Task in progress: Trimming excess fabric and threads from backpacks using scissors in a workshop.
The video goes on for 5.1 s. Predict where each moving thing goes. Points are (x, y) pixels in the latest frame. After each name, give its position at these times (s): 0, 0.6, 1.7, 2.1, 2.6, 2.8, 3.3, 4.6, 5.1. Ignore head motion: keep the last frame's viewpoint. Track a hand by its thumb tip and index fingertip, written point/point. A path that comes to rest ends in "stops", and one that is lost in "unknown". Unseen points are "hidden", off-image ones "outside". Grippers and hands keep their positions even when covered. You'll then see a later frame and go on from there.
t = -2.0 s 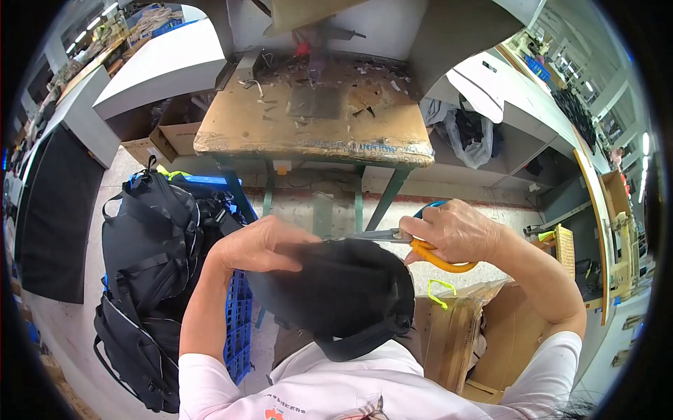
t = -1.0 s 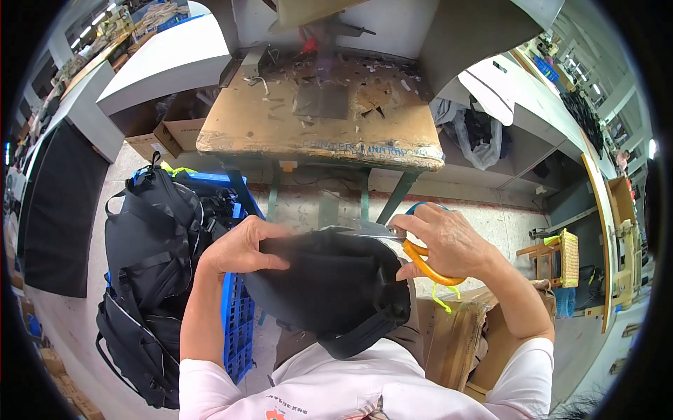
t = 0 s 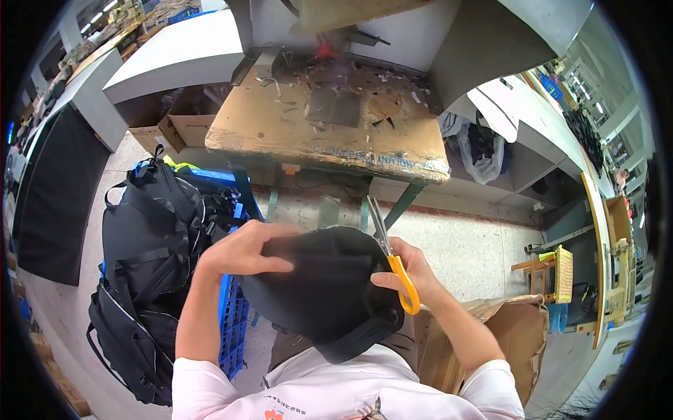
scissors with orange and blue handles: (393, 260) (392, 219) (360, 153) (376, 207) (425, 290) (423, 285) (417, 289) (389, 288) (381, 282)
black and beige backpack panel: (321, 288) (284, 247) (251, 137) (260, 169) (300, 274) (307, 277) (306, 281) (304, 288) (300, 287)
left hand: (289, 270)/(299, 238) (202, 251)/(198, 245) (166, 98)/(169, 95) (178, 119)/(181, 116) (221, 232)/(220, 212) (226, 232)/(226, 212) (228, 234)/(229, 215) (234, 248)/(234, 226) (235, 252)/(236, 229)
right hand: (373, 281)/(375, 248) (366, 233)/(374, 205) (335, 155)/(345, 145) (352, 214)/(359, 200) (406, 309)/(417, 275) (407, 317)/(419, 273) (405, 313)/(413, 282) (376, 315)/(386, 278) (367, 310)/(380, 276)

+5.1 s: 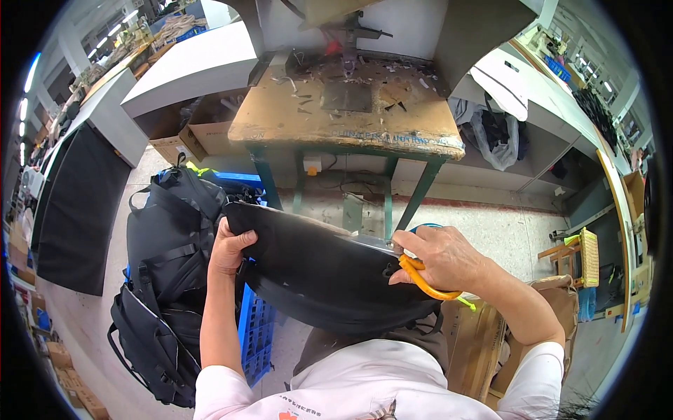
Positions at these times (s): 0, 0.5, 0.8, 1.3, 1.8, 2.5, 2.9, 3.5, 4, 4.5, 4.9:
scissors with orange and blue handles: (405, 256) (403, 258) (398, 256) (389, 256) (381, 253) (374, 248) (367, 225) (346, 235) (429, 195) (390, 270) (432, 265)
black and beige backpack panel: (324, 271) (322, 272) (320, 272) (322, 273) (324, 272) (325, 272) (333, 275) (344, 283) (267, 257) (334, 292) (334, 277)
left hand: (258, 237)/(259, 216) (255, 237)/(256, 216) (253, 238)/(253, 218) (259, 239)/(258, 220) (262, 241)/(261, 221) (264, 240)/(263, 227) (271, 245)/(273, 222) (286, 246)/(289, 228) (201, 266)/(198, 248) (346, 322)/(348, 307) (265, 239)/(266, 227)
right hand: (392, 286)/(403, 251) (394, 289)/(400, 246) (387, 286)/(396, 251) (377, 286)/(389, 248) (369, 280)/(382, 244) (363, 274)/(377, 244) (353, 269)/(358, 214) (338, 276)/(343, 228) (393, 232)/(403, 177) (376, 298)/(373, 263) (421, 298)/(401, 258)

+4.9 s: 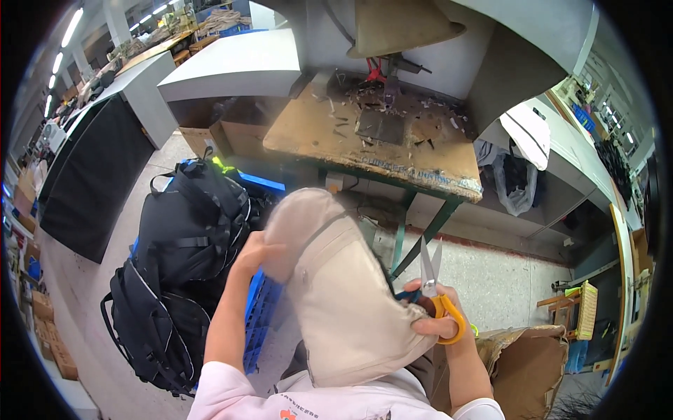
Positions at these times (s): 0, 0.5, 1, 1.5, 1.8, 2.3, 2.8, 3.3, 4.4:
scissors with orange and blue handles: (435, 297) (474, 216) (470, 199) (462, 184) (465, 180) (433, 232) (380, 255) (385, 232) (416, 143)
black and beige backpack panel: (342, 294) (351, 220) (353, 198) (344, 194) (350, 190) (309, 251) (203, 274) (250, 191) (304, 160)
left hand: (282, 246)/(284, 235) (274, 160)/(269, 159) (285, 130)/(278, 133) (277, 136)/(271, 139) (279, 130)/(276, 130) (365, 283)/(370, 233) (121, 265)/(122, 253) (145, 227)/(160, 207) (202, 167)/(218, 160)
right hand: (420, 326)/(408, 286) (460, 241)/(455, 206) (458, 221)/(451, 190) (452, 206)/(443, 176) (454, 201)/(444, 172) (418, 266)/(398, 218) (365, 271)/(361, 238) (357, 244)/(369, 216) (395, 153)/(403, 133)

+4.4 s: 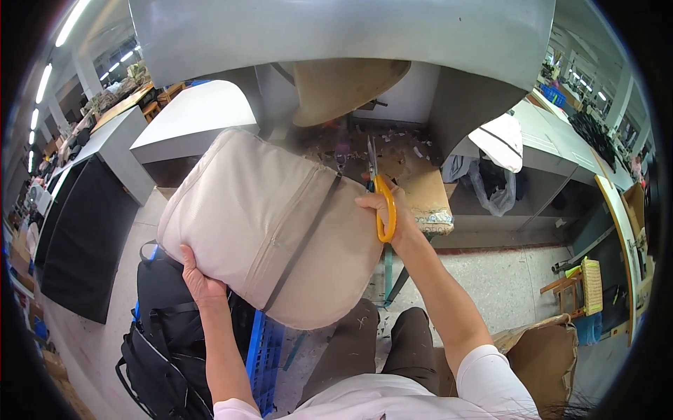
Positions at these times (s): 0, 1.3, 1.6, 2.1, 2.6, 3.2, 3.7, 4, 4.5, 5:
scissors with orange and blue handles: (379, 187) (404, 198) (391, 190) (381, 177) (390, 179) (425, 263) (373, 245) (348, 246) (339, 250) (352, 260)
black and beige backpack panel: (273, 226) (280, 230) (278, 232) (270, 234) (271, 235) (298, 274) (310, 303) (306, 305) stops
left hand: (182, 244)/(196, 233) (197, 256)/(211, 242) (189, 257)/(201, 244) (177, 255)/(188, 242) (175, 254)/(187, 240) (220, 294)/(224, 280) (250, 323)/(260, 307) (249, 323)/(261, 307) unknown
right hand: (359, 203)/(365, 179) (385, 211)/(389, 192) (374, 205)/(380, 191) (365, 192)/(369, 179) (375, 191)/(375, 183) (409, 275)/(412, 253) (358, 264)/(379, 225) (334, 266)/(355, 233) (329, 264)/(346, 241) (342, 269)/(359, 250)

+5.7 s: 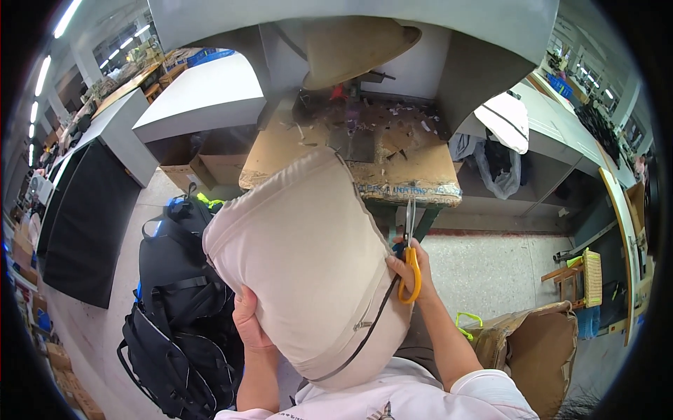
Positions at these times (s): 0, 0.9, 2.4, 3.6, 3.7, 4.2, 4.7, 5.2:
scissors with orange and blue handles: (409, 252) (427, 220) outside (464, 408) (453, 395) (452, 382) (512, 357) (472, 384)
black and beige backpack panel: (310, 268) (334, 251) (221, 343) hidden hidden hidden hidden hidden
black and beige backpack panel: hidden hidden hidden (508, 348) (508, 348) (508, 337) (539, 341) (453, 291)
left hand: (244, 290)/(255, 269) (264, 253)/(276, 238) (182, 387)/(173, 368) (220, 329)/(219, 326) (223, 329)/(224, 328) (229, 301)/(231, 295) (378, 290)/(377, 278) (539, 230)/(531, 239)
right hand: (390, 260)/(396, 244) (406, 230)/(413, 216) outside/(165, 404) (457, 394)/(459, 398) (450, 391)/(453, 395) (452, 375)/(454, 378) (508, 352)/(513, 350) (467, 385)/(488, 371)

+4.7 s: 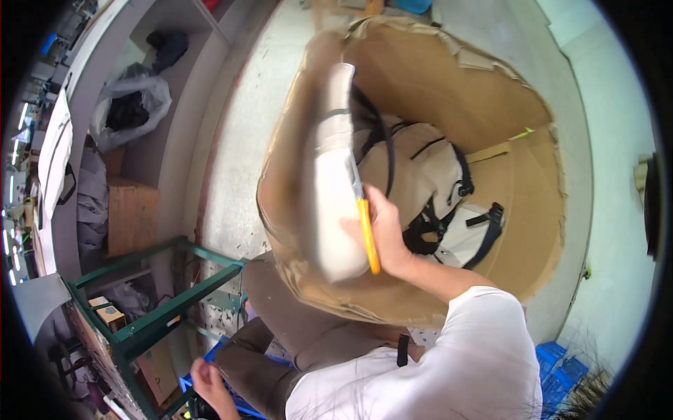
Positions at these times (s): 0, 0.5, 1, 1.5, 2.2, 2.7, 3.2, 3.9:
scissors with orange and blue handles: (362, 205) outside outside (218, 410) (288, 389) (253, 411) (254, 405) (242, 412)
black and beige backpack panel: (339, 176) (215, 295) (213, 346) (215, 408) (225, 411) (245, 381) (242, 383) (239, 389)
left hand: (215, 375)/(207, 365) (76, 369)/(86, 340) (175, 404)/(162, 391) outside outside/(172, 416) outside stops
right hand: (343, 221)/(351, 192) (311, 417)/(291, 416) outside (240, 419)/(197, 404) (297, 392)/(266, 383) outside/(237, 391) outside/(245, 392) outside/(234, 402)

